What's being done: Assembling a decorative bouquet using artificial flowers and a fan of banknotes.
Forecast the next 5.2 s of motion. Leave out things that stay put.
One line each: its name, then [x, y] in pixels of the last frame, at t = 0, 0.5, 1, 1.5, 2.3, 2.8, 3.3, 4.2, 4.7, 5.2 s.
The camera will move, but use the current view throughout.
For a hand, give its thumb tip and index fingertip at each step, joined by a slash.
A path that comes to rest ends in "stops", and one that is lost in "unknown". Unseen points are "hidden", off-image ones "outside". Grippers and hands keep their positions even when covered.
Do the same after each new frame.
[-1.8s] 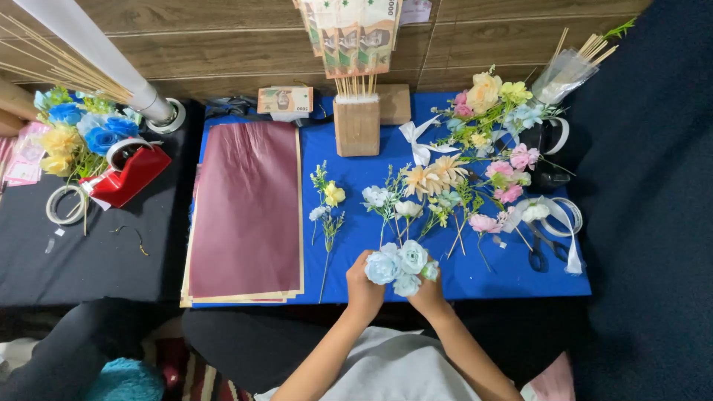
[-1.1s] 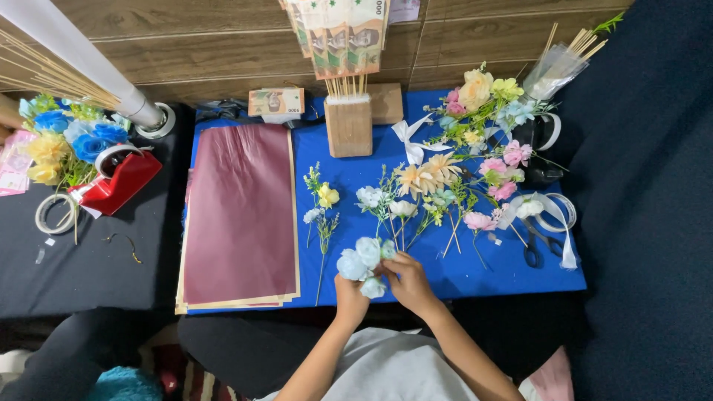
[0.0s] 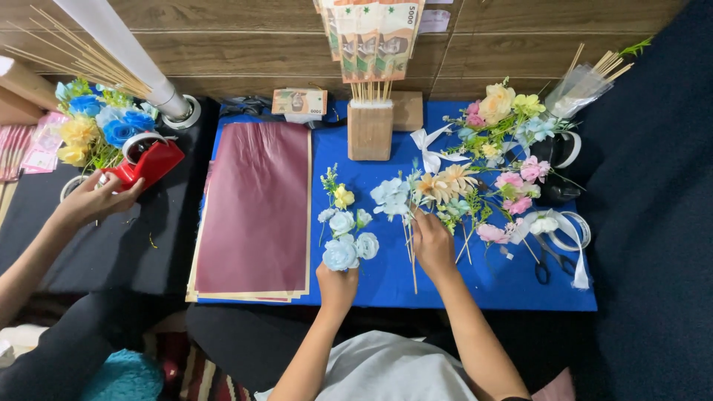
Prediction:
light blue rose bunch: [348, 243] [341, 238] [341, 236] [362, 238] [359, 242] [335, 230] [352, 233] [359, 234] [379, 248] [382, 246]
pale blue hydrangea sprig: [391, 196] [438, 166] [509, 162] [394, 248] [397, 239] [383, 211] stops
white rose stem: [417, 215] [417, 215] [417, 215] [417, 215] [417, 215] [417, 215] [416, 212] [391, 238] [399, 256] [401, 254]
left hand: [350, 257]/[349, 256] [349, 250]/[350, 256] [351, 250]/[353, 256] [370, 254]/[370, 258] [376, 256]/[374, 261] [350, 250]/[354, 257] [366, 253]/[366, 260] [373, 257]/[372, 259] [382, 263]/[384, 271] [385, 256]/[384, 253]
right hand: [414, 220]/[412, 210] [457, 206]/[447, 185] [490, 202]/[500, 188] [391, 259]/[395, 258] [389, 257]/[391, 256] [415, 248]/[418, 244] [402, 243]/[406, 242] [392, 256]/[392, 254] [396, 256]/[397, 251] [394, 263]/[391, 262]

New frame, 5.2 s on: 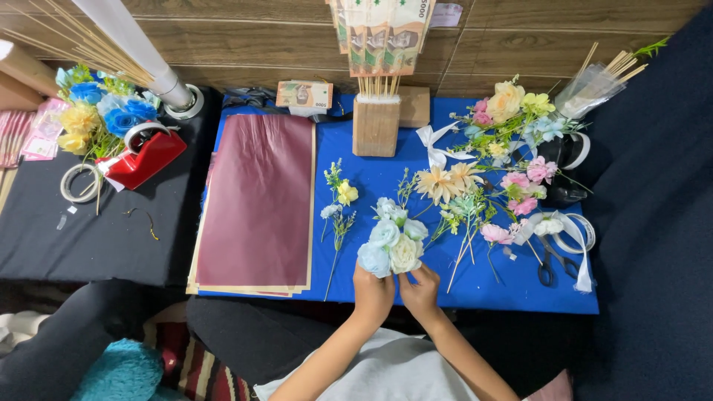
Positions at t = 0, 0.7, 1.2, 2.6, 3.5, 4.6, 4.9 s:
light blue rose bunch: [387, 245] [404, 242] [416, 254] [376, 241] [374, 232] [355, 226] [357, 227]
white rose stem: [405, 254] [425, 249] [439, 259] [391, 252] [383, 246] [365, 242] [368, 243]
small blue flower sprig with greenery: [336, 218] [345, 219] [379, 261] hidden hidden hidden hidden
green sprig on wooden skewer: [466, 238] [466, 238] [466, 238] [466, 238] [466, 238] [468, 241] [428, 240]
left hand: [389, 255]/[389, 252] [350, 250]/[347, 247] [383, 259]/[381, 256] [380, 265]/[381, 258] [385, 258]/[384, 253] [367, 255]/[364, 252] [370, 255]/[367, 250]
right hand: [398, 262]/[395, 261] [417, 258]/[413, 252] [407, 260]/[412, 253] [398, 261]/[391, 263] [394, 264]/[390, 251] [458, 257]/[479, 241] [427, 257]/[433, 243]

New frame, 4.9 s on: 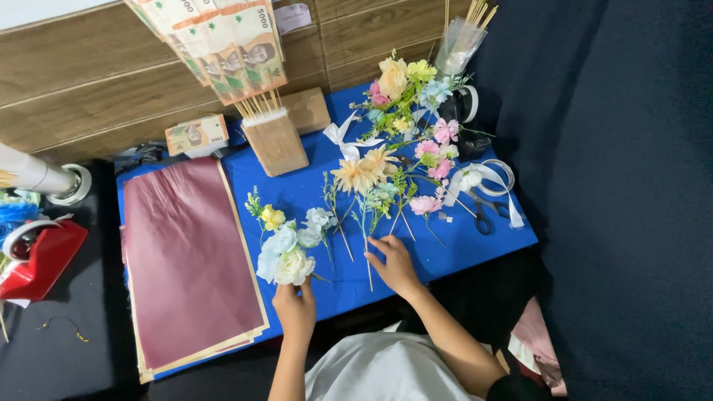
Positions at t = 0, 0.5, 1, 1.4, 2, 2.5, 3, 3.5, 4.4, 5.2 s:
light blue rose bunch: [283, 253] [285, 255] [285, 256] [290, 254] [298, 256] [303, 257] [323, 258] [333, 260] [331, 252] [315, 249]
white rose stem: [294, 267] [295, 269] [297, 270] [299, 268] [313, 268] [320, 267] [325, 277] [331, 279] [328, 270] [313, 269]
white rose stem: [470, 179] [470, 179] [448, 192] [428, 203] [393, 222] [379, 260] [355, 271] [361, 269] [355, 264] [342, 258]
green sprig on wooden skewer: [364, 236] [348, 240] stops
left hand: [305, 275]/[302, 272] [305, 279]/[301, 273] [304, 280]/[302, 273] [305, 279]/[302, 270] [311, 275]/[310, 270] [312, 276]/[308, 271] [323, 278]/[323, 265] [323, 278]/[323, 261] [329, 272]/[326, 255] [317, 270]/[314, 261]
right hand: [367, 254]/[368, 237] [441, 194]/[445, 180] [460, 177]/[463, 170] [470, 175]/[472, 172] [407, 223]/[408, 203] [351, 256]/[351, 251] [332, 267]/[337, 257] [333, 267]/[335, 256] [335, 267]/[330, 253] [435, 199]/[432, 193]

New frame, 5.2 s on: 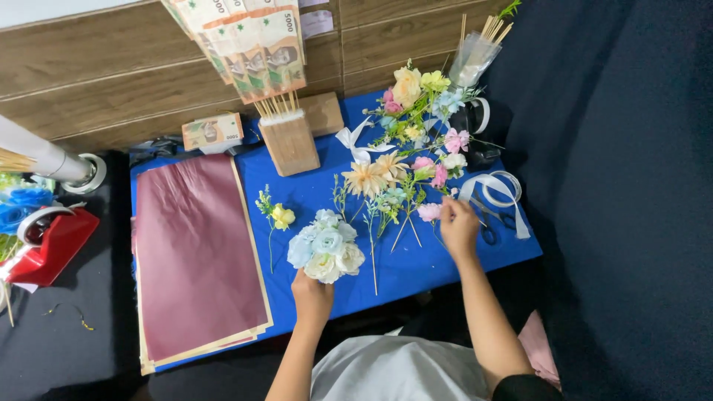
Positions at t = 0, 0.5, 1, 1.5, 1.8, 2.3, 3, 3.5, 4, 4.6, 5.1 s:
light blue rose bunch: [324, 248] [323, 248] [327, 248] [326, 251] [329, 254] [328, 256] [342, 257] [343, 258] [342, 255] [344, 255] [309, 243]
white rose stem: [322, 267] [321, 268] [326, 267] [325, 271] [327, 273] [322, 273] [332, 274] [329, 274] [327, 271] [330, 272] [301, 257]
white rose stem: [350, 258] [349, 257] [354, 257] [352, 261] [356, 260] [353, 268] [360, 271] [357, 272] [356, 272] [358, 271] [323, 251]
white rose stem: [455, 162] [460, 162] [433, 228] [377, 254] [381, 245] [383, 246] [380, 258] [376, 259] [376, 259] [378, 250] [355, 238]
left hand: [326, 269]/[323, 260] [328, 266]/[323, 259] [334, 268]/[328, 258] [338, 268]/[334, 262] [340, 268]/[336, 262] [336, 272]/[336, 257] [338, 273]/[337, 260] [347, 273]/[346, 261] [344, 273]/[343, 262] [343, 274]/[341, 263] [324, 266]/[324, 265]
right hand: [444, 205]/[442, 199] [467, 175]/[468, 173] [416, 225]/[417, 221] [360, 260]/[362, 252] [359, 251]/[360, 240] [362, 255]/[364, 239] [363, 254]/[365, 240] [354, 253]/[355, 240] [355, 258]/[356, 247] [363, 254]/[363, 245] [365, 253]/[370, 247]

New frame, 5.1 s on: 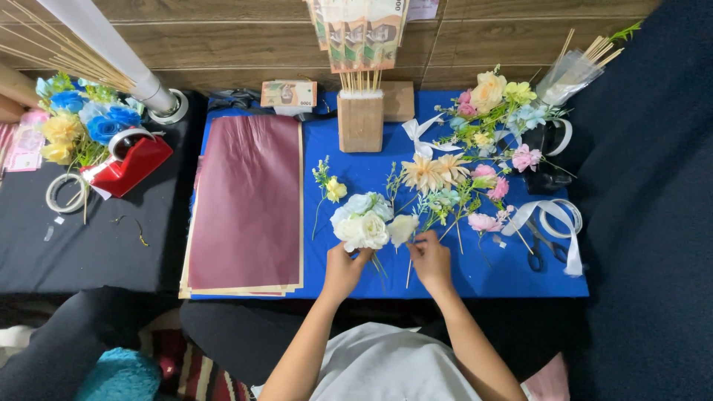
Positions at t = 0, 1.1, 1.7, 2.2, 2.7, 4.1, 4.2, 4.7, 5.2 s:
light blue rose bunch: [362, 221] [379, 224] [390, 217] [407, 210] [422, 233] [391, 238] [391, 238] [384, 244] [371, 245]
white rose stem: [351, 232] [367, 234] [371, 220] [374, 227] [350, 220] [371, 228] [371, 229] [367, 232] [355, 231]
white rose stem: [373, 232] [396, 240] [397, 231] [403, 218] [373, 204] [389, 212] [390, 213] [387, 218] [378, 222]
left hand: [371, 246]/[371, 246] [371, 250]/[372, 221] [374, 235]/[377, 230] [380, 242]/[382, 237] [362, 234]/[360, 229] [388, 254]/[392, 236] [389, 256]/[391, 236] [383, 259]/[381, 244] [371, 257]/[368, 248]
right hand: [409, 246]/[415, 241] [380, 235]/[381, 235] [386, 228]/[384, 220] [396, 229]/[396, 223] [412, 232]/[414, 226] [392, 249]/[395, 243] [391, 250]/[394, 244] [385, 249]/[393, 238] [371, 255]/[374, 254]

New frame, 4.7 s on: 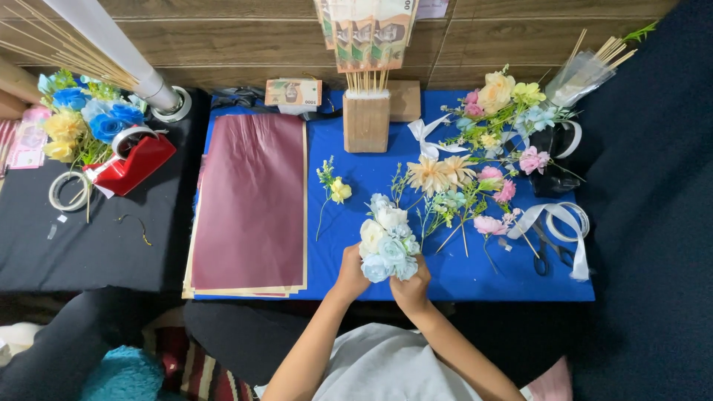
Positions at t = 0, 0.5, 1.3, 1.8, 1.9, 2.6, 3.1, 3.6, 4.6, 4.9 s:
light blue rose bunch: [389, 246] [376, 247] [366, 255] [375, 257] [375, 257] [389, 265] [386, 262] [381, 253] [379, 253] [377, 245]
white rose stem: [372, 234] [360, 232] [354, 238] [362, 241] [363, 242] [370, 252] [367, 253] [359, 244] [356, 245] [356, 238]
white rose stem: [392, 219] [384, 224] [381, 229] [389, 231] [390, 231] [393, 235] [384, 232] [378, 226] [376, 228] [375, 221]
white rose stem: hidden hidden [411, 214] [444, 234] [455, 239] [420, 249] [413, 237] [407, 230] stops
left hand: [388, 261]/[386, 246] [375, 259]/[373, 249] [369, 257]/[367, 256] [381, 260]/[377, 257] [381, 260]/[377, 257] [389, 265]/[383, 262] [382, 263]/[376, 266] [381, 261]/[378, 262] [378, 254]/[374, 244] [380, 256]/[374, 242]
right hand: [390, 252]/[399, 241] [376, 258]/[379, 256] [414, 238]/[414, 236] [422, 237]/[419, 240] [420, 240]/[421, 241] [391, 259]/[402, 253] [386, 262]/[396, 258] [391, 261]/[389, 258] [386, 260]/[387, 259] [385, 260]/[385, 253]

